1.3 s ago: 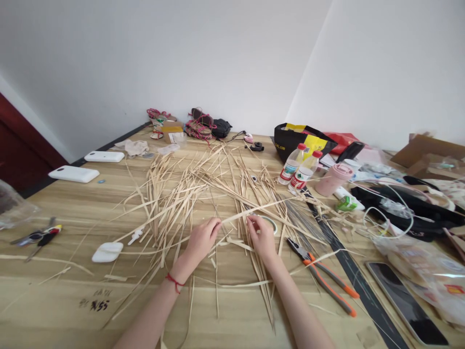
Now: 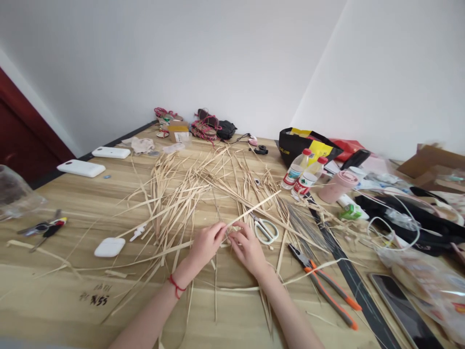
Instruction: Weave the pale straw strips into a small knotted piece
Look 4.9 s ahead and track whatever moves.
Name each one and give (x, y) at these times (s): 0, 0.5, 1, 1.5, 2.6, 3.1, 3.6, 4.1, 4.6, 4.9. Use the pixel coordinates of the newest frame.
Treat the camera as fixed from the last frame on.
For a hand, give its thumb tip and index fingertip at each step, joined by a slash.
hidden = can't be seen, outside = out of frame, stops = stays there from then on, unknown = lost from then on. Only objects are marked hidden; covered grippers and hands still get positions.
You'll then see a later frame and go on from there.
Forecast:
long pale straw strip: (228, 226) (216, 218) (198, 205) (173, 202) (131, 211) (135, 219) (140, 229) (219, 229) (222, 232) (219, 234)
thin straw sliver: hidden hidden (227, 237) (232, 235) (262, 240) (390, 317) outside stops
left hand: (226, 231)/(228, 232) (215, 223)/(219, 222) (195, 214)/(199, 212) (175, 201)/(179, 203) (130, 209)/(126, 207) unknown
right hand: (234, 241)/(229, 239) (228, 255)/(225, 258) (249, 234)/(248, 235) (274, 216)/(271, 218) (366, 249)/(366, 249) (360, 249)/(360, 246) (286, 227)/(303, 207) (223, 227)/(222, 223) (227, 227)/(224, 227) (226, 231)/(222, 226)

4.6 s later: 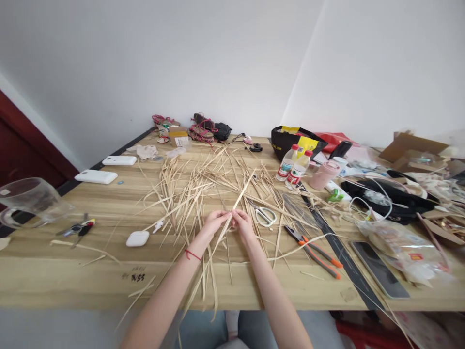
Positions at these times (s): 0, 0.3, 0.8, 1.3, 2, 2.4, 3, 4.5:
long pale straw strip: (230, 217) (227, 219) (226, 218) (229, 221) (224, 223) (224, 224) (220, 226) (231, 211)
white-handled scissors: (260, 211) (260, 211) (260, 211) (260, 211) (260, 211) (260, 211) (260, 211) (245, 210)
left hand: (233, 216)/(233, 219) (229, 217)/(230, 216) (229, 220)/(228, 220) (228, 219)/(228, 226) (224, 222)/(226, 216) (224, 220)/(226, 215) (220, 216)/(221, 217) (230, 209)/(234, 207)
right hand: (233, 212)/(230, 214) (232, 216)/(228, 213) (231, 217)/(229, 217) (236, 213)/(234, 213) (231, 211)/(227, 214) (220, 210)/(220, 213) (248, 207)/(247, 206) (237, 220)/(241, 216)

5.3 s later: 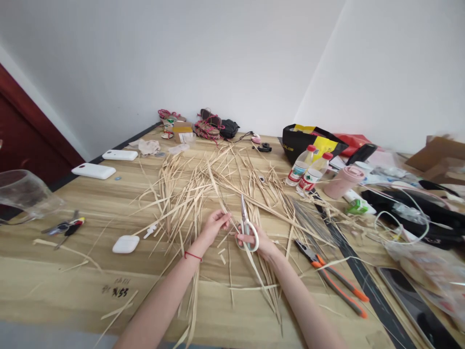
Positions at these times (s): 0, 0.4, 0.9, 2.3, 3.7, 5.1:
long pale straw strip: (229, 217) (233, 222) (220, 202) (181, 193) (222, 197) (243, 220)
white-handled scissors: (246, 224) (246, 224) (243, 228) (244, 226) (246, 225) (270, 217)
left hand: (231, 216)/(229, 219) (235, 221)/(234, 222) (227, 211)/(231, 211) (231, 217)/(231, 211) (231, 216)/(233, 214) (242, 238)/(236, 237)

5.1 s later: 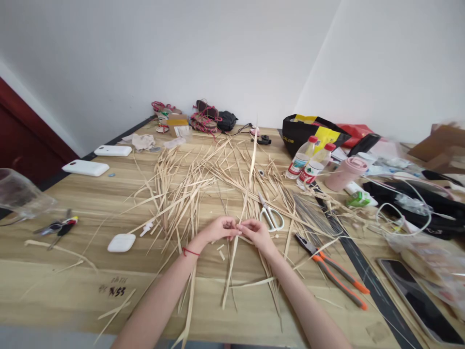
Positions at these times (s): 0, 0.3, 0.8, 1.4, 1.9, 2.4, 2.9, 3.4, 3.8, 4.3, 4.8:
left hand: (240, 234)/(235, 233) (240, 232)/(236, 233) (244, 236)/(237, 236) (245, 234)/(241, 236) (241, 224)/(239, 229) (241, 227)/(239, 233) stops
right hand: (240, 227)/(239, 227) (242, 227)/(241, 227) (241, 227)/(242, 229) (242, 226)/(243, 229) (245, 223)/(246, 227) (242, 227)/(245, 229) (243, 227)/(243, 233) stops

